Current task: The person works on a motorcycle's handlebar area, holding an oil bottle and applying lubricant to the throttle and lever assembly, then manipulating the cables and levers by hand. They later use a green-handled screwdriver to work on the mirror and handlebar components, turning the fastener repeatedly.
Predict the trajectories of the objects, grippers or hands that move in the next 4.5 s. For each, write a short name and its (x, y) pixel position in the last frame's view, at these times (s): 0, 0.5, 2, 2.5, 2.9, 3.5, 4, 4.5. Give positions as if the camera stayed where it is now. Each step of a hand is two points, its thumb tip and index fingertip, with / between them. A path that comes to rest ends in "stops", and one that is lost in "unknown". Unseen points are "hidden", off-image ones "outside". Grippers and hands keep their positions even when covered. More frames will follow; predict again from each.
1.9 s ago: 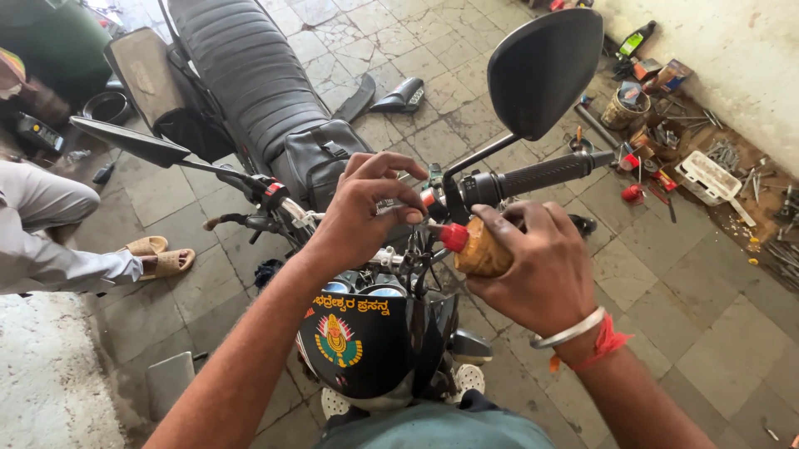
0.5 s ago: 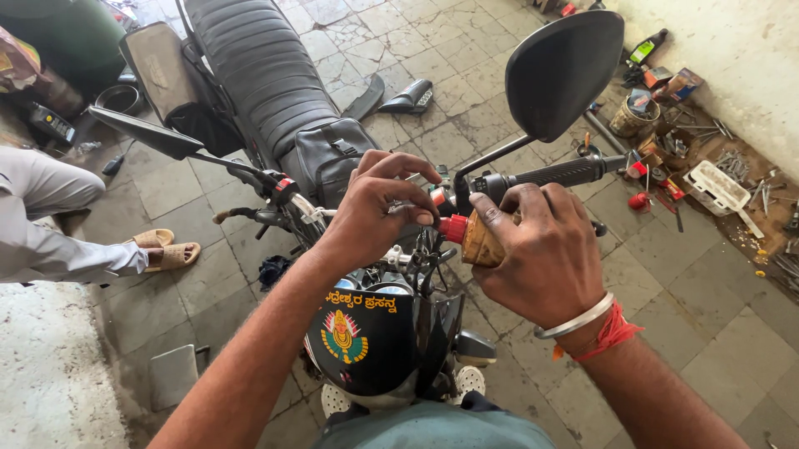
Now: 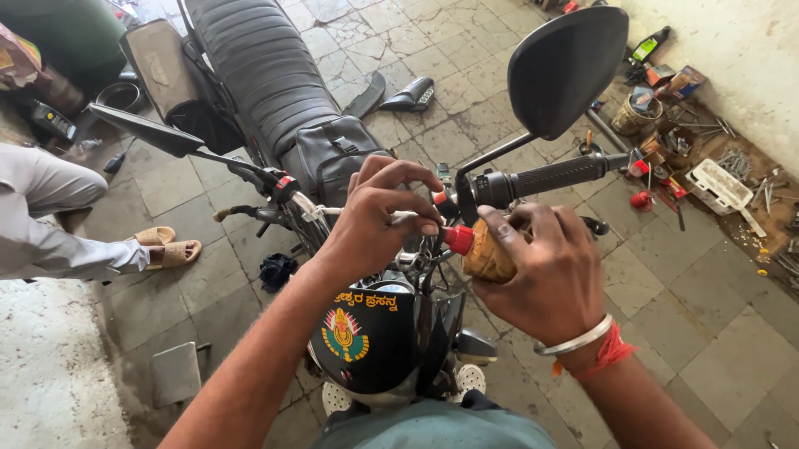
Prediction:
amber oil bottle with red cap: (488, 251) (515, 283) (539, 297) (545, 300) (545, 301) (548, 301) stops
left hand: (437, 234)/(438, 216) (437, 237)/(438, 226) (432, 228)/(429, 220) (432, 228)/(432, 217) (432, 226)/(434, 219) (427, 222)/(428, 211) stops
right hand: (475, 274)/(482, 211) (493, 303)/(512, 242) (512, 317)/(549, 256) (517, 319)/(556, 260) (517, 319)/(556, 262) (519, 317)/(559, 263) (522, 315)/(564, 262) (522, 316)/(565, 261)

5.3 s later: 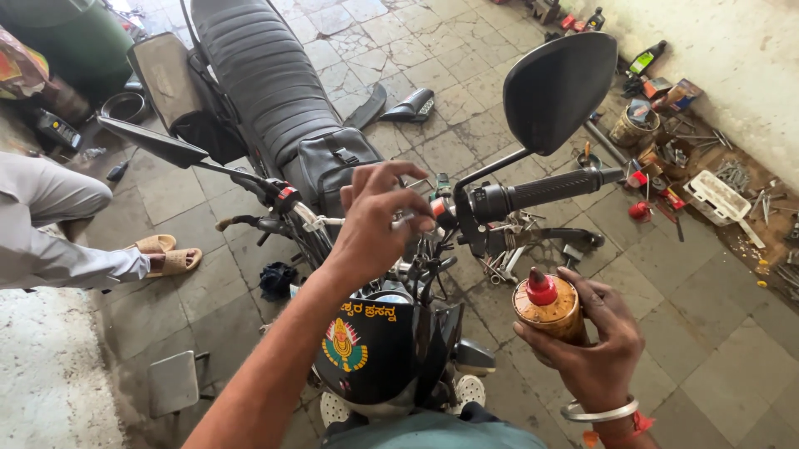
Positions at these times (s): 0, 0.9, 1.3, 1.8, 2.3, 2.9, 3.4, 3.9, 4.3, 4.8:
amber oil bottle with red cap: (549, 309) (549, 309) (552, 309) (553, 312) (556, 314) (551, 314) (514, 313) (431, 288) (327, 183) (356, 178)
left hand: (431, 226)/(429, 220) (434, 237)/(432, 231) (431, 222)/(428, 213) (428, 224)/(429, 216) (420, 220)/(421, 213) (255, 164)/(340, 151) (338, 234)/(342, 227) (450, 354)/(395, 248) (378, 201)/(291, 152) (378, 209)/(343, 149)
right hand: (521, 323)/(561, 270) (521, 324)/(563, 269) (521, 324)/(564, 270) (523, 323)/(565, 272) (526, 327)/(567, 274) (523, 332)/(565, 274) (487, 340)/(523, 272) (404, 326)/(436, 239) (705, 277)/(587, 174) (709, 321)/(642, 249)

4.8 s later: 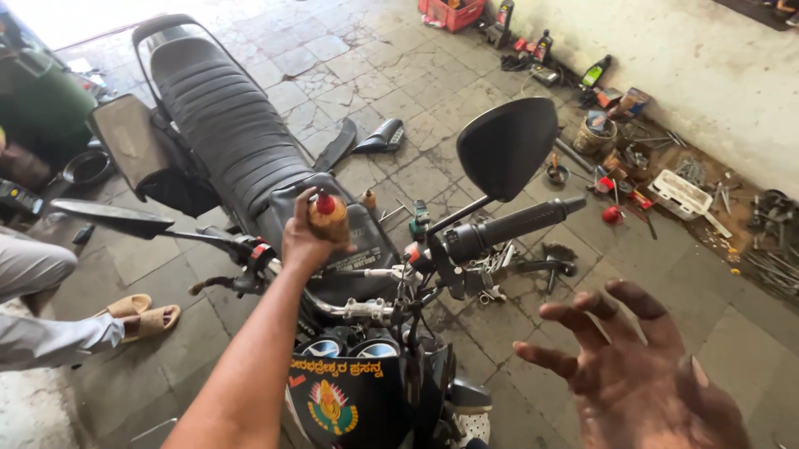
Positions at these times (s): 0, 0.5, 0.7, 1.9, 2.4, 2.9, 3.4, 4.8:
black clutch cable with rubber boot: (406, 293) (406, 293) (406, 293) (406, 293) (406, 293) (435, 304) (473, 336) (473, 346)
left hand: (355, 249)/(314, 192) (352, 257)/(326, 193) (339, 253)/(313, 189) (382, 321)/(370, 288) (379, 313)/(366, 284) (452, 308)/(436, 286) (483, 338)/(483, 312) (521, 283)/(498, 258)
right hand: (687, 357)/(615, 281) (719, 364)/(639, 295) (700, 400)/(680, 314) unknown

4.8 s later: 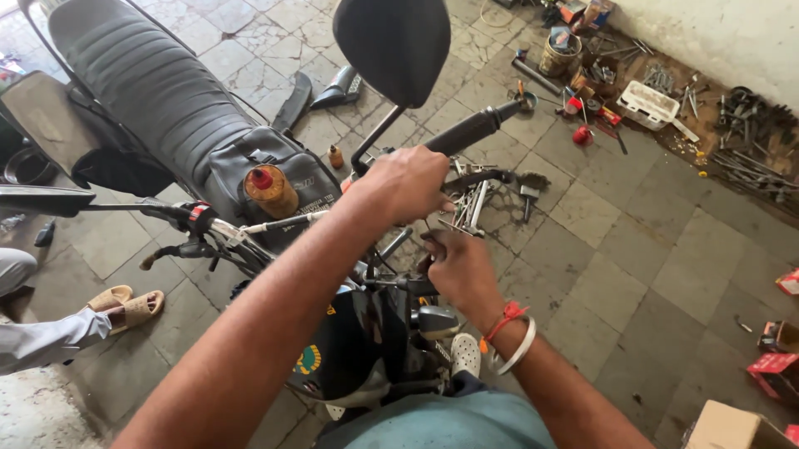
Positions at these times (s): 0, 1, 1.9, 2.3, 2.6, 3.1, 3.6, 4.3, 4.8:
black clutch cable with rubber boot: (422, 282) (413, 277) (404, 271) (398, 269) (400, 269) (402, 274) (411, 270) (420, 274) (422, 267)
left hand: (453, 209)/(429, 188) (448, 209)/(422, 202) (449, 213)/(449, 191) (447, 214)/(459, 184) (444, 213)/(461, 179) (439, 211)/(457, 183) (453, 212)/(461, 182) (456, 215)/(461, 185) (442, 198)/(443, 185)
right hand: (431, 244)/(422, 241) (424, 245)/(422, 239) (417, 231)/(407, 240) (416, 229)/(407, 235) (425, 228)/(422, 225) (426, 234)/(420, 223) (443, 223)/(436, 228) (439, 226)/(447, 237) (434, 220)/(438, 223)

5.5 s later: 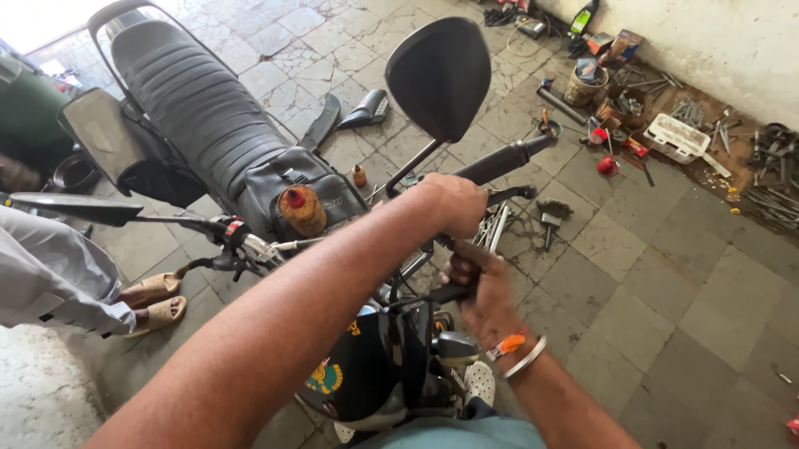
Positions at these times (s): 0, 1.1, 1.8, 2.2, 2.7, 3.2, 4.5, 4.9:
black clutch cable with rubber boot: (448, 293) (449, 291) (447, 297) (450, 292) (445, 301) (442, 300) (436, 296) (418, 291)
left hand: (465, 230)/(465, 218) (467, 249)/(462, 214) (478, 233)/(467, 206) (480, 232)/(467, 205) (473, 233)/(464, 209) stops
right hand: (462, 244)/(468, 251) (464, 247)/(474, 257) (461, 248)/(466, 260) (468, 247)/(464, 250) (455, 251)/(452, 251) (462, 255)/(457, 251) (453, 252)/(448, 255) (430, 252)/(417, 262)

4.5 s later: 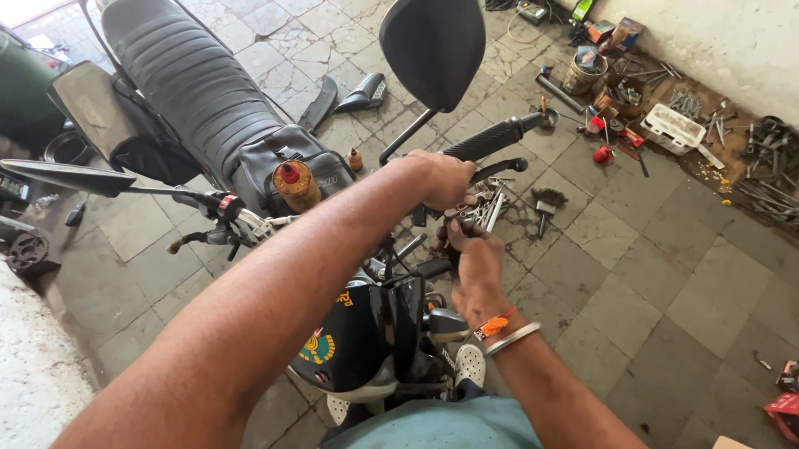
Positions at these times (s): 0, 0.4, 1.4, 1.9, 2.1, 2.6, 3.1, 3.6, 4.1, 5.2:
black clutch cable with rubber boot: (433, 267) (415, 261) (401, 255) (370, 244) (375, 242) (383, 238) (414, 224) (414, 225) (424, 226) (430, 221)
black clutch lever: (487, 171) (489, 174) (470, 171) stops
left hand: (474, 203)/(464, 177) (471, 206)/(463, 177) (404, 296)/(392, 267) (369, 262)/(368, 256) (375, 259)/(371, 253) (379, 248)/(380, 248) (387, 252)/(387, 244) (399, 238)/(390, 249) (403, 231)/(403, 237) (395, 226)/(401, 221)
right hand: (451, 223)/(445, 226) (427, 223)/(414, 233) (417, 225)/(409, 242) (383, 227)/(378, 245) (391, 227)/(380, 241) (398, 225)/(389, 239) (420, 229)/(426, 232) (426, 213)/(439, 226) (443, 214)/(460, 224) (478, 198)/(471, 214)

